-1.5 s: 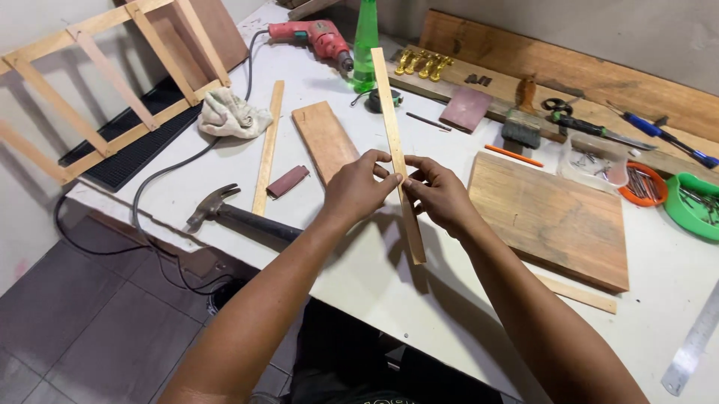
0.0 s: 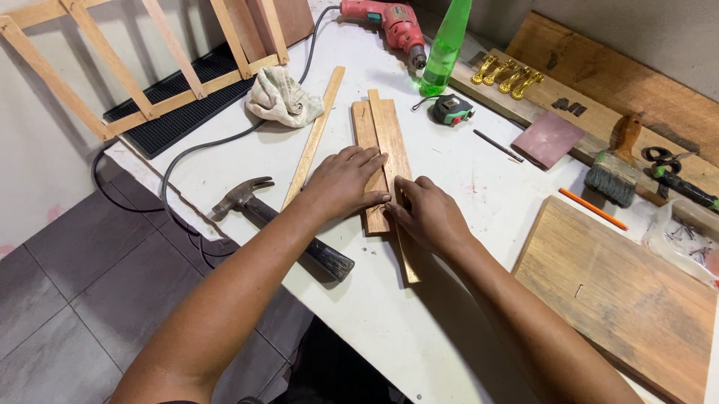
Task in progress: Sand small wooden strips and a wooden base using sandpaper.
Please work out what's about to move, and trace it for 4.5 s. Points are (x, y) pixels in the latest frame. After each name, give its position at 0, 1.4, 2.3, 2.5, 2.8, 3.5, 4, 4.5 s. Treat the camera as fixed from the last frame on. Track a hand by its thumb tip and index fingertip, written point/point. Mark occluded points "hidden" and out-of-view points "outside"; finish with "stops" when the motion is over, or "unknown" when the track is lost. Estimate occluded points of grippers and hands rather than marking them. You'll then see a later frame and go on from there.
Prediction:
small folded maroon sandpaper: (332, 201) (332, 201) (331, 179) (354, 178) (395, 179) (390, 188) (378, 133) (389, 188)
left hand: (389, 199)/(382, 153) (512, 290)/(538, 264) (327, 187)/(332, 165) (348, 183)/(353, 159) (392, 184)/(391, 160) (392, 210)/(390, 162) (402, 217)/(371, 134) (391, 210)/(362, 143)
right hand: (389, 205)/(400, 182) (512, 303)/(526, 275) (342, 189)/(336, 175) (358, 190)/(361, 170) (400, 185)/(407, 165) (406, 218)/(397, 191) (401, 153)/(383, 132) (408, 224)/(395, 196)

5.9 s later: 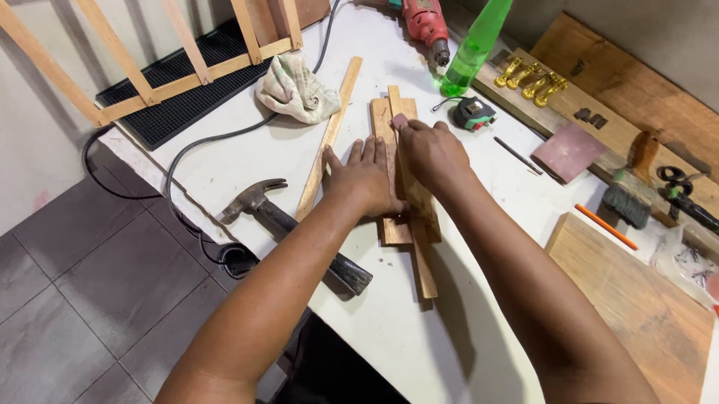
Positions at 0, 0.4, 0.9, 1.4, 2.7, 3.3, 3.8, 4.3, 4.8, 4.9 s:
thin wooden strip: (411, 185) (410, 186) (410, 188) (408, 187) (406, 186) (408, 183) (408, 186) (410, 193) (423, 168) (416, 159)
small folded maroon sandpaper: (401, 122) (396, 117) (399, 141) (394, 112) (404, 187) (395, 89) (406, 198) (435, 190) (437, 195) (437, 196)
left hand: (402, 212)/(378, 140) (410, 213)/(377, 137) (400, 215)/(377, 145) (402, 211)/(377, 142) (403, 212)/(373, 141) (416, 216)/(375, 136) (402, 212)/(373, 140) (396, 181)/(418, 171) (409, 165)/(423, 151) (404, 158)/(412, 143)
right hand: (412, 139)/(403, 129) (408, 132)/(395, 118) (419, 166)/(401, 138) (405, 125)/(397, 119) (419, 216)/(409, 197) (404, 101)/(396, 92) (420, 223)/(405, 212) (424, 203)/(428, 178) (430, 208)/(448, 209) (443, 193)/(458, 194)

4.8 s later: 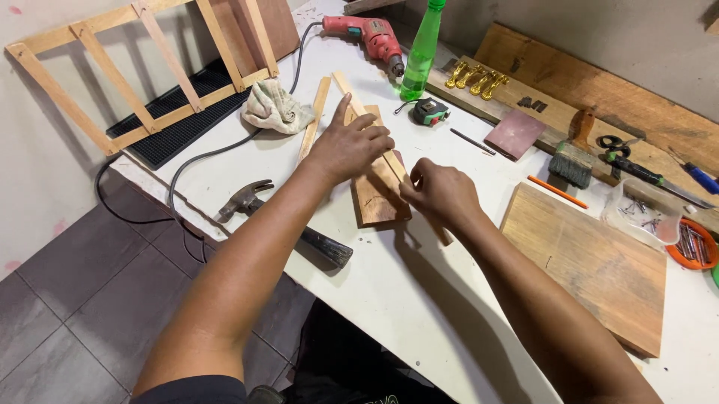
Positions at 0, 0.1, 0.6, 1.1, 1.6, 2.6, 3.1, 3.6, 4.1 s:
thin wooden strip: (392, 158) (385, 151) (375, 167) (385, 180) (385, 183) (384, 188) stops
small folded maroon sandpaper: (398, 170) (398, 171) (400, 175) (400, 175) (400, 175) (379, 163) (369, 157) (362, 126) (370, 163)
left hand: (378, 157)/(389, 144) (373, 151)/(379, 138) (381, 174)/(368, 165) (382, 173)/(373, 171) (373, 181)/(363, 153) (380, 192)/(365, 146) (385, 198)/(357, 143) (390, 199)/(358, 141) (376, 197)/(368, 146)
right hand: (399, 188)/(417, 188) (408, 174)/(423, 174) (413, 148)/(407, 132) (384, 143)/(385, 120) (377, 153)/(375, 139) (399, 165)/(388, 151) (388, 181)/(369, 158) (379, 136)/(362, 122) (388, 190)/(372, 165)

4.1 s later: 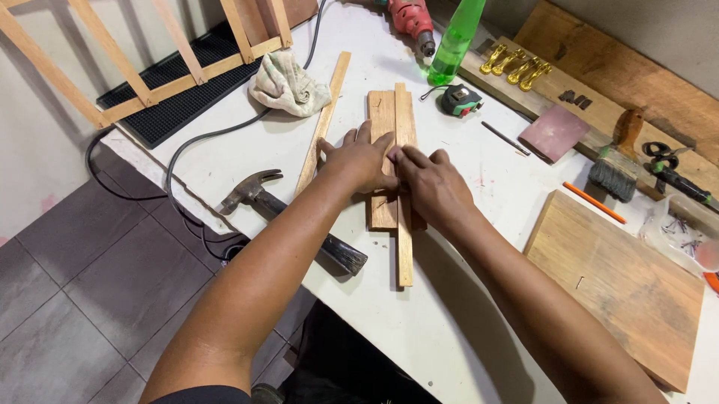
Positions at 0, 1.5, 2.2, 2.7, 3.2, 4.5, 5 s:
small folded maroon sandpaper: (394, 155) (394, 82) (397, 98) (393, 117) (397, 136) (397, 107) (397, 118)
left hand: (394, 190)/(389, 131) (405, 191)/(380, 118) (404, 190)/(381, 113) (398, 195)/(383, 118) (395, 184)/(384, 117) (400, 194)/(380, 110) (399, 190)/(380, 109)
right hand: (408, 183)/(394, 153) (407, 113)/(397, 86) (410, 131)/(399, 102) (406, 144)/(394, 119) (409, 160)/(396, 135) (402, 133)/(396, 115) (404, 140)/(397, 119)

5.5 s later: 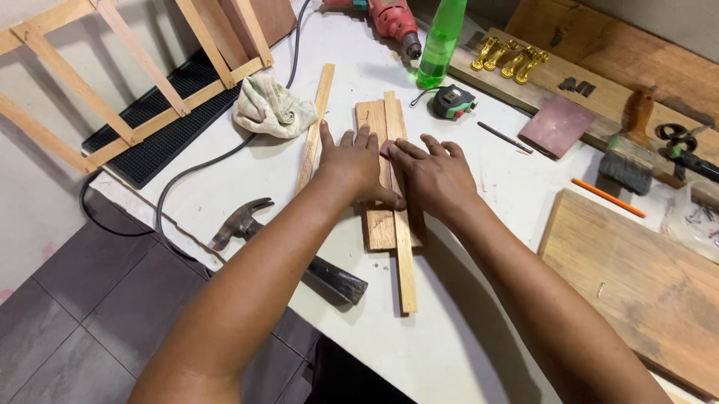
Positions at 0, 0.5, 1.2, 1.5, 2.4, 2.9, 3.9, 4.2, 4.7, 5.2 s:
thin wooden strip: (399, 196) (399, 194) (400, 186) (399, 183) (400, 192) (401, 194) (401, 186) (401, 191) (399, 180) (401, 190)
small folded maroon sandpaper: (388, 149) (383, 105) (386, 129) (383, 92) (384, 112) (390, 157) (387, 119) (394, 176) (382, 85) (392, 170)
left hand: (397, 211)/(371, 133) (399, 209)/(372, 129) (400, 206)/(372, 128) (402, 202)/(371, 124) (400, 205)/(372, 128) (395, 205)/(373, 131) (401, 204)/(375, 125) (390, 198)/(373, 130) (400, 201)/(371, 124) (391, 197)/(373, 128)
right hand: (398, 187)/(390, 148) (404, 124)/(384, 101) (401, 164)/(388, 126) (403, 114)/(383, 92) (399, 130)/(384, 113) (402, 196)/(394, 158) (407, 138)/(390, 116) (412, 198)/(395, 176) (401, 104)/(381, 85) (405, 187)/(392, 165)

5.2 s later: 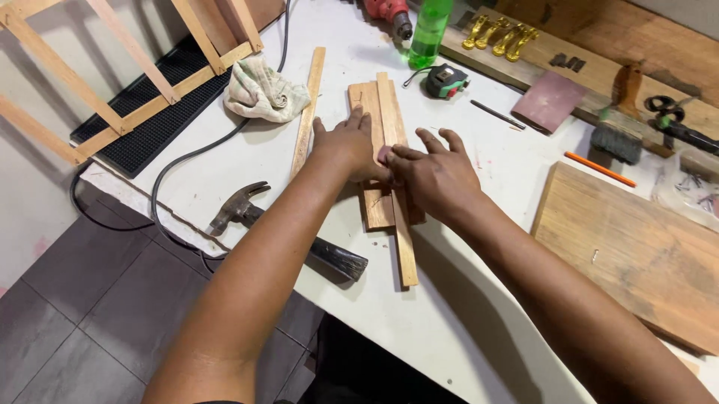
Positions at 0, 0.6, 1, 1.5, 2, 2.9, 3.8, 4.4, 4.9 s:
thin wooden strip: (395, 175) (393, 173) (404, 170) (396, 150) (400, 168) (391, 178) stops
small folded maroon sandpaper: (385, 155) (431, 161) (438, 162) (434, 170) (434, 170) (434, 170) (425, 142) (391, 152) (386, 158)
left hand: (386, 183)/(366, 114) (389, 152)/(385, 133) (386, 150)/(400, 144) (381, 162)/(376, 151) (397, 171)/(387, 175) (396, 172)/(382, 154) (412, 161)/(404, 159) (389, 181)/(380, 134) (395, 191)/(370, 131)
right hand: (400, 170)/(385, 150) (431, 181)/(424, 157) (404, 201)/(426, 193) (435, 137)/(430, 127) (402, 148)/(401, 127) (429, 153)/(425, 133) (431, 131)/(428, 132) (393, 160)/(396, 146) (401, 184)/(385, 157)

